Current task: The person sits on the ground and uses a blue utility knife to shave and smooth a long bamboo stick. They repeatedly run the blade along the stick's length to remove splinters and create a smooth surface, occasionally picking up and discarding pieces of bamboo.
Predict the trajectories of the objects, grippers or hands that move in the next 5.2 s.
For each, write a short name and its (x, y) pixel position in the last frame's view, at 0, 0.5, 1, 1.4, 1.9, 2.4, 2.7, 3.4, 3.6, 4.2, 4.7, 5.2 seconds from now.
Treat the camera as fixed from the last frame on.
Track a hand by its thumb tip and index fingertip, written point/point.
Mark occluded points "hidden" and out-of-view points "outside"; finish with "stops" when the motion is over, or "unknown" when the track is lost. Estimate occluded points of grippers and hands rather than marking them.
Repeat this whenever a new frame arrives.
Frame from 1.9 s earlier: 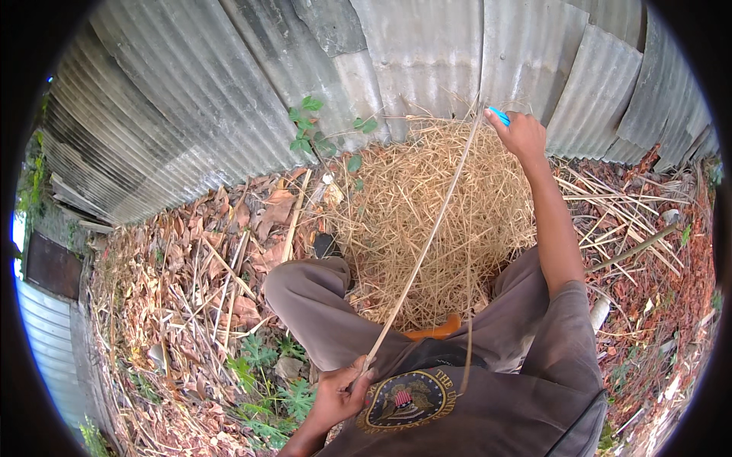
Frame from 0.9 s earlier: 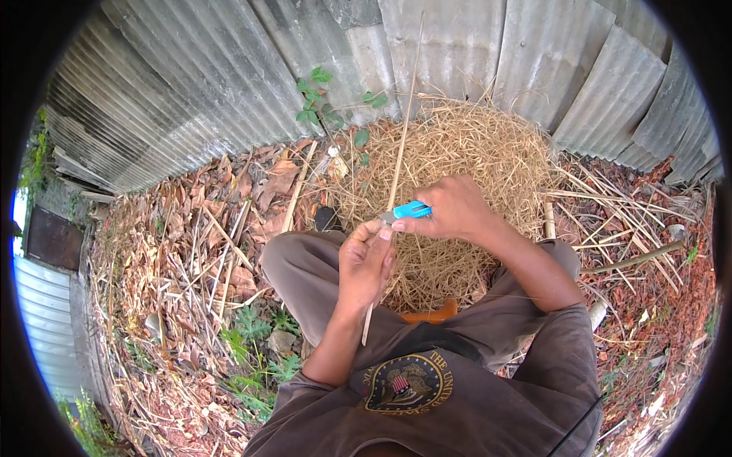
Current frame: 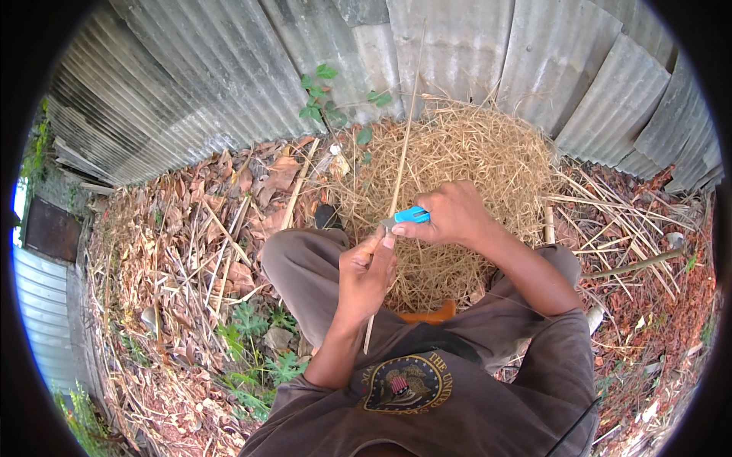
blue utility knife: (411, 216) (418, 210) (460, 147) (459, 144) (537, 112) (403, 222) (402, 221) (413, 211) (410, 212) (469, 128) (548, 132) (439, 165)
long thin bamboo stick: (398, 183) (402, 191) (416, 221) (410, 226) (434, 243) (372, 203) (383, 184) (396, 190) (395, 190) (409, 231) (403, 281) (393, 153)
left hand: (390, 239)/(400, 233) (391, 258)/(401, 247) (393, 292)/(404, 278) (382, 307)/(393, 294) (336, 369)/(348, 359) (362, 261)/(377, 252) (376, 252)/(386, 250) (385, 266)/(390, 249) (383, 267)/(389, 251) (360, 330)/(372, 317) (317, 369)/(331, 362) (376, 213)/(394, 207)
right hand: (396, 231)/(436, 218) (403, 218)/(439, 213) (432, 154)/(464, 173) (432, 151)/(467, 172) (520, 95)/(534, 130) (387, 236)/(425, 224) (388, 245)/(422, 219) (395, 238)/(430, 212) (396, 238)/(431, 208) (448, 132)/(478, 148) (529, 120)/(549, 141) (422, 174)/(457, 178)

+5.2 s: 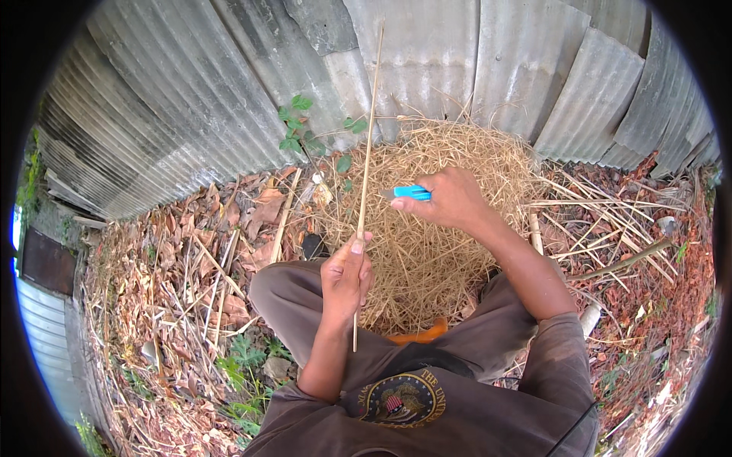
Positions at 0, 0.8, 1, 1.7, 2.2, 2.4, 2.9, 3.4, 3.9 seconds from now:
blue utility knife: (412, 193) (386, 208) (439, 143) (400, 219) (396, 213) (430, 167) (411, 201) (390, 238) (412, 185)
long thin bamboo stick: (365, 186) (369, 197) (397, 236) (377, 251) (376, 225) (391, 250) (375, 260) (369, 207) (388, 224)
left hand: (353, 247)/(370, 239) (363, 269)/(377, 259) (375, 304)/(389, 295) (369, 305)/(380, 294) (371, 299)/(379, 285) (370, 326)/(380, 310) (323, 368)/(340, 360) (360, 263)/(374, 277) (373, 290)/(388, 278)
right hand: (394, 205)/(432, 203) (380, 216)/(412, 196) (414, 153)/(449, 167) (387, 228)/(425, 226) (387, 220)/(427, 213) (411, 168)/(447, 181) (509, 120)/(520, 150) (378, 261)/(414, 241) (393, 200)/(430, 204)

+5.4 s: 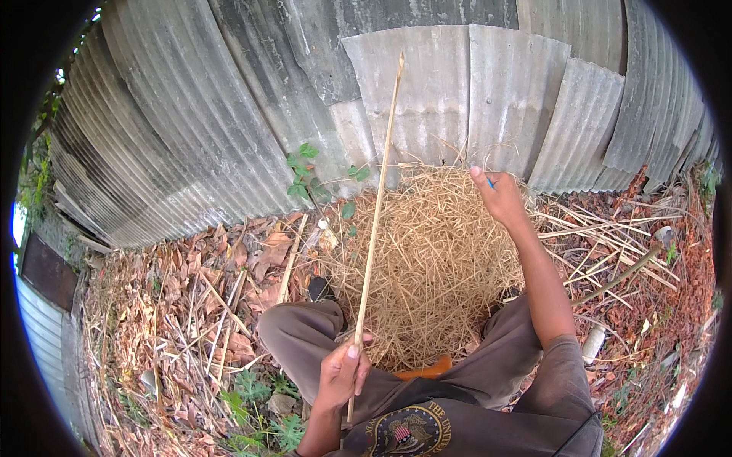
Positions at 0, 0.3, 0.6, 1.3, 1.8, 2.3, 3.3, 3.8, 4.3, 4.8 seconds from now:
blue utility knife: (489, 182) (422, 248) (424, 247) (399, 259) (406, 256) (433, 204) (423, 220) (410, 242) (403, 278) (427, 214)
long thin bamboo stick: (374, 235) (410, 183) (420, 208) (382, 218) (394, 225) (442, 235) (401, 241) (391, 247) (389, 243) (399, 270)
left hand: (353, 347)/(369, 337) (393, 273)/(407, 261) (403, 284)/(411, 268) (382, 284)/(397, 286) (386, 287)/(396, 301) (386, 338)/(395, 355) (389, 308)/(397, 325) (390, 311)/(396, 329) (380, 314)/(391, 329) (383, 346)/(390, 364)
right hand: (472, 173)/(488, 198) (406, 265)/(440, 249) (407, 269)/(441, 245) (387, 269)/(420, 261) (392, 281)/(424, 255) (413, 212)/(446, 220) (403, 233)/(438, 234) (396, 249)/(428, 244) (390, 299)/(420, 278) (408, 229)/(439, 234)

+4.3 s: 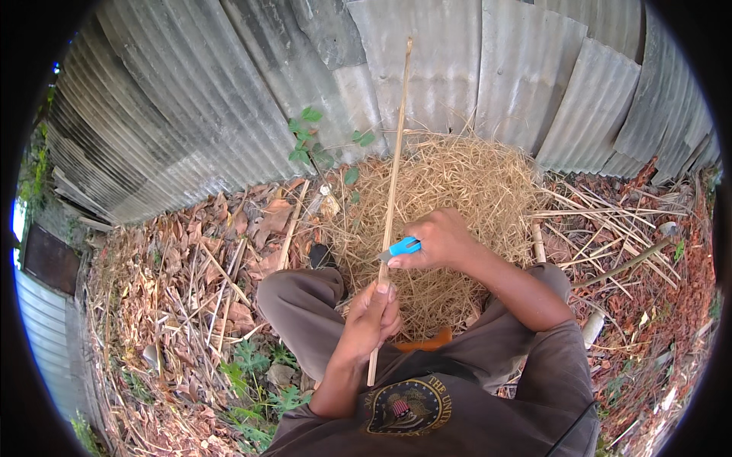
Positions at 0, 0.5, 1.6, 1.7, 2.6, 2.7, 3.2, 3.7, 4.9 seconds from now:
blue utility knife: (404, 247) (430, 181) hidden hidden (411, 216) (435, 172) (478, 143) hidden (435, 173)
long thin bamboo stick: (390, 209) (400, 238) (372, 257) (369, 248) (394, 203) (400, 212) (421, 243) (363, 279) (399, 235)
left hand: (379, 283)/(390, 300) (382, 318)/(389, 337) (334, 360)/(342, 377) (340, 347)/(349, 365) (371, 266)/(378, 293) (371, 275)/(377, 303) (372, 329)/(373, 355) (323, 363)/(326, 383) (378, 311)/(384, 334)
right hand: (390, 268)/(421, 247) (410, 195)/(443, 202) (528, 131)/(536, 158) (515, 132)/(527, 160) (398, 220)/(434, 213) (408, 193)/(443, 195) (455, 143)/(481, 163) (512, 137)/(524, 169) (421, 176)/(450, 183)

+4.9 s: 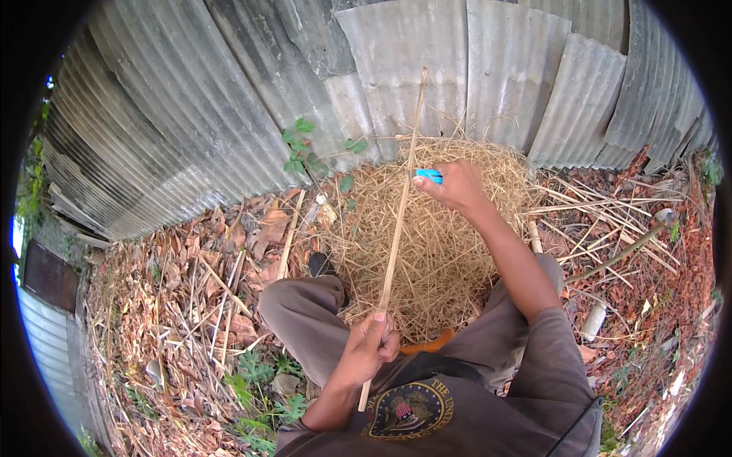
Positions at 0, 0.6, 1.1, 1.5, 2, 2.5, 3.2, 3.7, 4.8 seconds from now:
blue utility knife: (429, 176) (410, 214) (393, 248) (398, 237) (397, 244) (398, 241) (401, 235) (496, 144) (408, 210)
long thin bamboo stick: (397, 238) (393, 286) (378, 212) (379, 219) (379, 232) (382, 221) (381, 248) (388, 274) (383, 247)
left hand: (381, 314)/(387, 336) (333, 386)/(335, 407) (371, 279)/(376, 303) (376, 294)/(379, 317) (376, 312)/(377, 330) (380, 293)/(377, 303) (376, 326)/(370, 338) (367, 358)/(366, 371) (381, 328)/(382, 348)
right hand: (416, 180)/(445, 185) (525, 127)/(529, 157) (380, 263)/(415, 247) (383, 250)/(416, 235) (386, 251)/(419, 241) (386, 266)/(416, 239) (387, 247)/(419, 235) (472, 134)/(492, 163) (389, 229)/(422, 216)

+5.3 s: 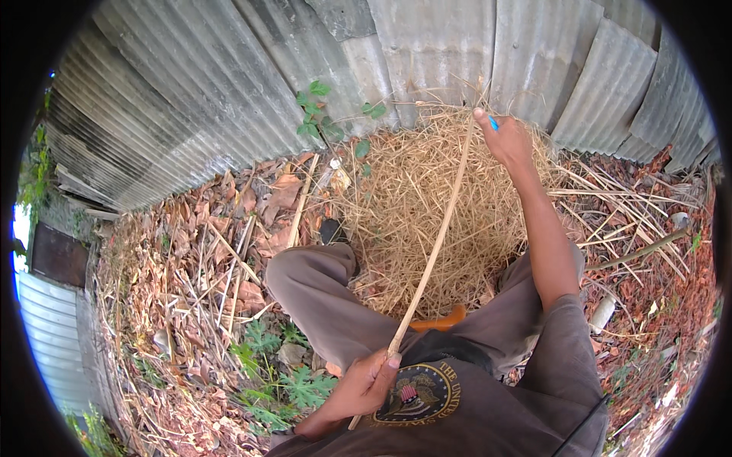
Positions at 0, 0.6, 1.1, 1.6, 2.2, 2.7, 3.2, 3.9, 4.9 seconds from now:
blue utility knife: (493, 122) (403, 240) (413, 214) (459, 149) hidden hidden (627, 156) (463, 286) (470, 326)
long thin bamboo stick: (433, 258) (383, 201) (391, 205) (420, 236) (388, 290) (529, 174) hidden hidden hidden
wide split bamboo strip: (301, 201) (301, 201) (301, 201) (301, 201) (301, 201) (301, 201) (301, 201) (301, 201) (276, 206)
left hand: (393, 355)/(388, 374) (380, 283)/(378, 299) (386, 288)/(377, 301) (398, 333)/(388, 343) (350, 373)/(342, 381) (507, 215)/(491, 225) (467, 186)/(456, 179) (263, 285)/(266, 292) (302, 262)/(297, 264)
right hand: (472, 116)/(495, 144) (391, 261)/(427, 235) (396, 238)/(430, 216) (440, 154)/(467, 161) (556, 115)/(561, 150) (625, 148)/(609, 180) (645, 148)/(619, 174) (458, 288)/(471, 291) (467, 333)/(477, 329)

